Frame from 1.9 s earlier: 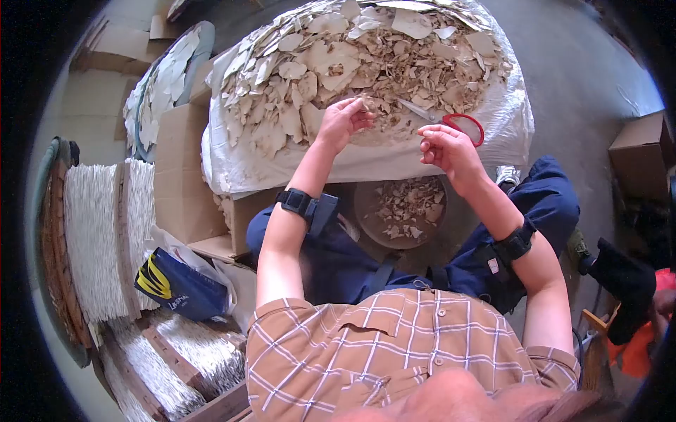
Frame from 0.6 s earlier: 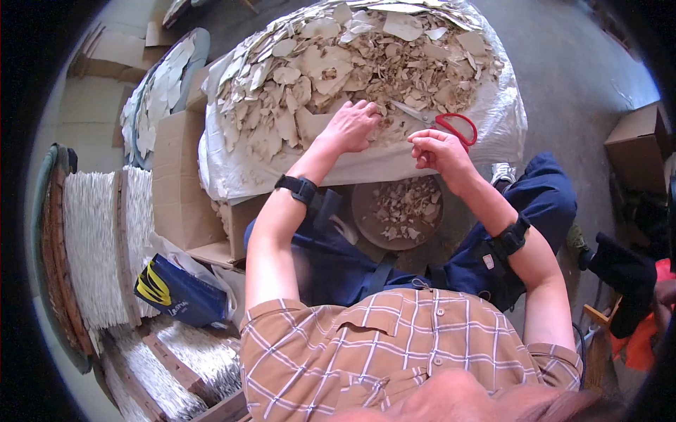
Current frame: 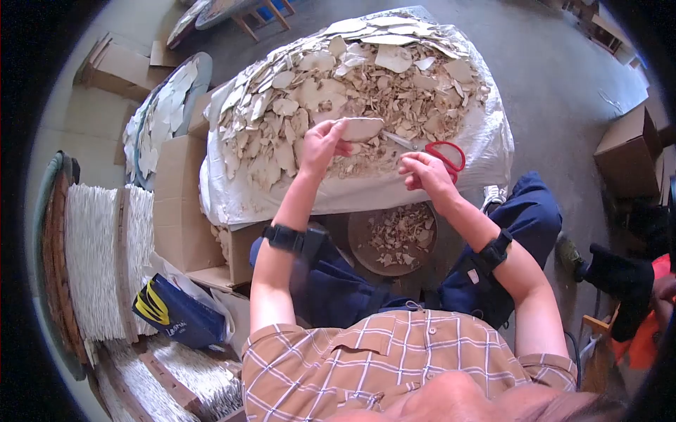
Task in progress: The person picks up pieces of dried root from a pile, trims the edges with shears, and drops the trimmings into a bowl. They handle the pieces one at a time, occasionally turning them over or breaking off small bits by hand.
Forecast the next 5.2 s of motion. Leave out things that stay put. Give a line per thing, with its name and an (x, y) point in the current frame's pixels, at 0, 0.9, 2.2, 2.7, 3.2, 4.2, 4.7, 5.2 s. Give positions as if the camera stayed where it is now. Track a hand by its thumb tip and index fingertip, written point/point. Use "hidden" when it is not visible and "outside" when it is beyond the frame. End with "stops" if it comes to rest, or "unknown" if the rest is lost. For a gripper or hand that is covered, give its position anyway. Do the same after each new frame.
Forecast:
red-handled shears: (431, 153) (417, 154) (389, 184) (395, 188) (397, 192) (394, 180) stops
oval dried root slice: (361, 129) (342, 156) (353, 169) (358, 175) (361, 178) (357, 175) (347, 146) (352, 148)
left hand: (345, 122)/(349, 124) (343, 153)/(348, 146) (355, 158)/(357, 147) (359, 162)/(360, 157) (364, 167)/(366, 161) (361, 159)/(365, 157) (337, 144)/(335, 135) (341, 145)/(337, 135)
right hand: (403, 160)/(400, 162) (437, 164)/(432, 141) (386, 187)/(388, 166) (397, 186)/(394, 171) (392, 191)/(394, 179) (387, 180)/(393, 172) (380, 177)/(390, 156) (376, 180)/(386, 168)

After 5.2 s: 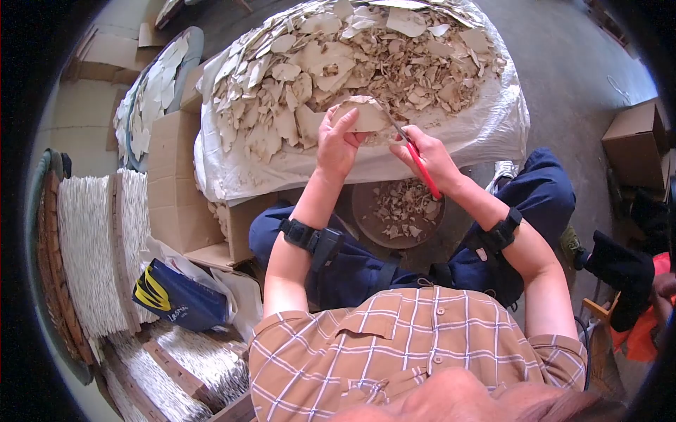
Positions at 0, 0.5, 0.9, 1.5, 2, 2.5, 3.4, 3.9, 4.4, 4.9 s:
red-handled shears: (410, 148) (411, 143) (411, 143) (412, 144) (414, 151) (417, 153) (412, 149) (410, 151) (409, 150) (409, 163)
oval dried root slice: (364, 114) (363, 118) (367, 124) (367, 127) (371, 128) (373, 132) (367, 130) (367, 135) (364, 149) (358, 166)
left hand: (353, 111)/(347, 100) (360, 111)/(350, 103) (367, 116)/(358, 104) (366, 120)/(357, 108) (370, 121)/(365, 108) (373, 123)/(371, 116) (370, 125)/(371, 115) (369, 132)/(369, 120) (372, 147)/(374, 131) (366, 165)/(371, 150)
right hand: (393, 150)/(402, 136) (396, 147)/(411, 128) (398, 155)/(412, 129) (402, 158)/(411, 129) (402, 160)/(414, 135) (405, 158)/(417, 140) (400, 152)/(409, 130) (400, 153)/(409, 137) (400, 158)/(405, 135) (399, 169)/(408, 155)

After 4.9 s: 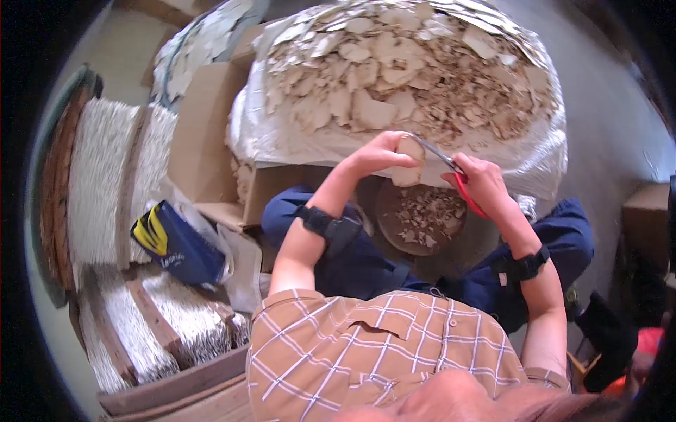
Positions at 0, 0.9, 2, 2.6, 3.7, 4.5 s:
red-handled shears: (456, 173) (495, 152) (496, 157) (497, 136) (479, 145) (488, 155)
large squarish dried root slice: (373, 112) (373, 112) (412, 85) (449, 137) (432, 106) (411, 109)
left hand: (416, 163)/(423, 150) (405, 125)/(406, 115) (398, 87)/(391, 80) (427, 108)/(434, 107) (412, 100)/(422, 93) (401, 116)/(400, 104)
right hand: (446, 176)/(457, 165) (484, 150)/(498, 145) (487, 156)/(501, 147) (482, 133)/(482, 127) (465, 143)/(479, 131) (473, 148)/(485, 148)

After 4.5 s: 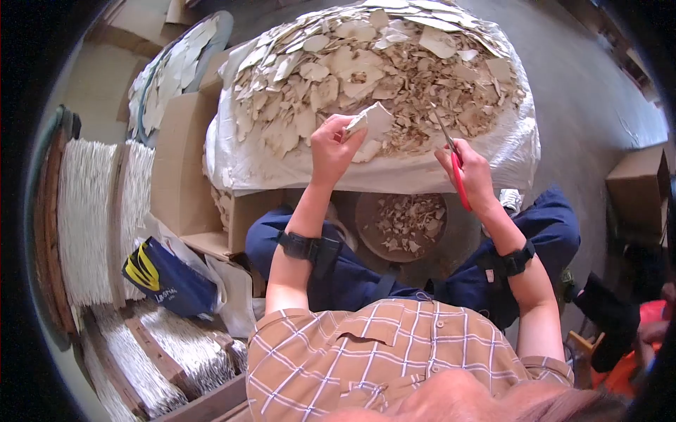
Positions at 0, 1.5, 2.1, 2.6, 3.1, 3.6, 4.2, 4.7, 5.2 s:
red-handled shears: (454, 156) (450, 160) (437, 168) (437, 175) (439, 179) (455, 165) (441, 169) (438, 170) (434, 175)
large squarish dried root slice: (372, 122) (359, 116) (378, 137) (390, 148) (394, 163) (381, 130) (393, 120) (387, 123) (386, 133)
left hand: (362, 131)/(360, 120) (353, 114)/(361, 98) (375, 141)/(378, 131) (379, 146)/(383, 135) (383, 157)/(388, 142) (371, 130)/(373, 118) (380, 112)/(375, 108) (382, 118)/(374, 109) (384, 121)/(382, 112)
right hand: (438, 152)/(451, 150) (437, 160)/(449, 149) (425, 178)/(437, 152) (426, 184)/(436, 159) (427, 189)/(439, 166) (436, 167)/(450, 155) (426, 166)/(438, 152) (422, 167)/(435, 151) (418, 174)/(433, 166)

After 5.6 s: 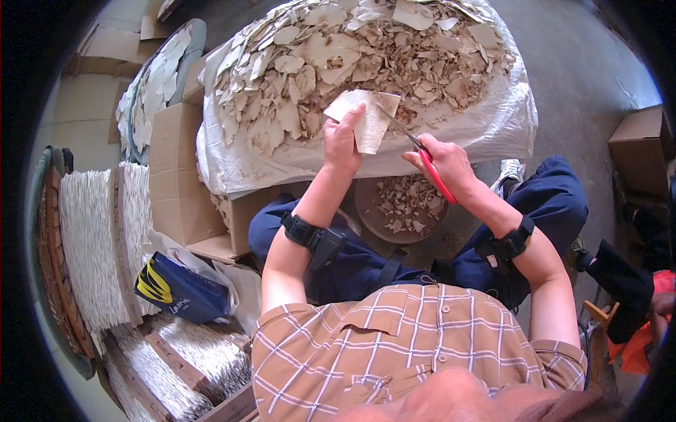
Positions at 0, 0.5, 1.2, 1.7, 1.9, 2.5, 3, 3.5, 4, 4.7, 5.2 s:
red-handled shears: (420, 150) (421, 150) (423, 147) (425, 146) (426, 145) (429, 139) (434, 134) (426, 140) (457, 124) (515, 108) (514, 115)
large squarish dried root slice: (367, 117) (366, 118) (364, 117) (379, 125) (380, 125) (350, 106) (333, 106) (329, 122) (266, 163) (208, 211) (208, 211)
left hand: (360, 106)/(357, 98) (360, 106)/(359, 100) (363, 105)/(362, 98) (378, 114)/(381, 107) (381, 115)/(384, 107) (366, 122)/(364, 115) (321, 100)/(318, 103) (315, 117)/(315, 104) (308, 112)/(308, 107) (389, 119)/(381, 98) (360, 120)/(347, 105)
right hand: (407, 155)/(423, 145) (406, 154)/(425, 148) (409, 153)/(425, 143) (408, 149)/(419, 146) (408, 148)/(421, 150) (416, 138)/(423, 148) (422, 131)/(428, 144) (414, 137)/(423, 150) (447, 110)/(442, 123) (494, 107)/(514, 97) (505, 111)/(521, 111)

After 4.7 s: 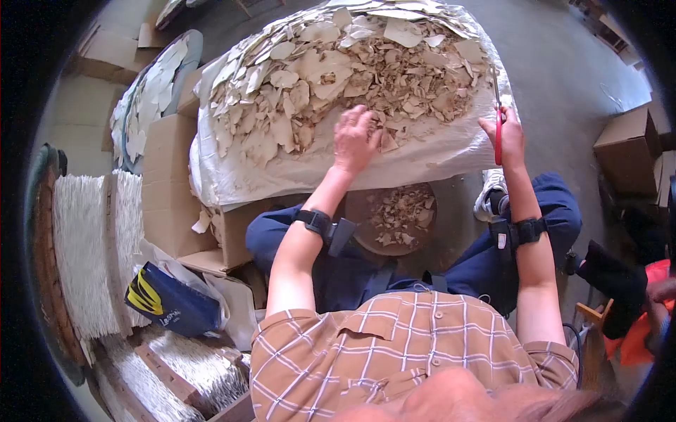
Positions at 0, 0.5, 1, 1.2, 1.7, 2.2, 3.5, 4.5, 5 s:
red-handled shears: (499, 118) (498, 125) (493, 122) (506, 116) (408, 145) (414, 151) (417, 156) (424, 159) (417, 160)
small dried root piece: (340, 119) (341, 118) (341, 113) (341, 118) (372, 130) (371, 133) (377, 137) (366, 137) (365, 139)
left hand: (379, 133)/(371, 113) (351, 134)/(338, 119) (328, 109)/(332, 108) (328, 119)/(329, 114) (365, 134)/(365, 125) (365, 135)/(362, 125) (374, 138)/(379, 134) (372, 142)/(377, 135) (370, 144)/(372, 142)
right hand: (479, 119)/(497, 108) (489, 122)/(505, 121) (490, 122)/(503, 118) (495, 107)/(505, 109) (394, 156)/(405, 127) (401, 160)/(412, 134) (403, 166)/(416, 144) (409, 166)/(422, 147) (406, 173)/(416, 146)

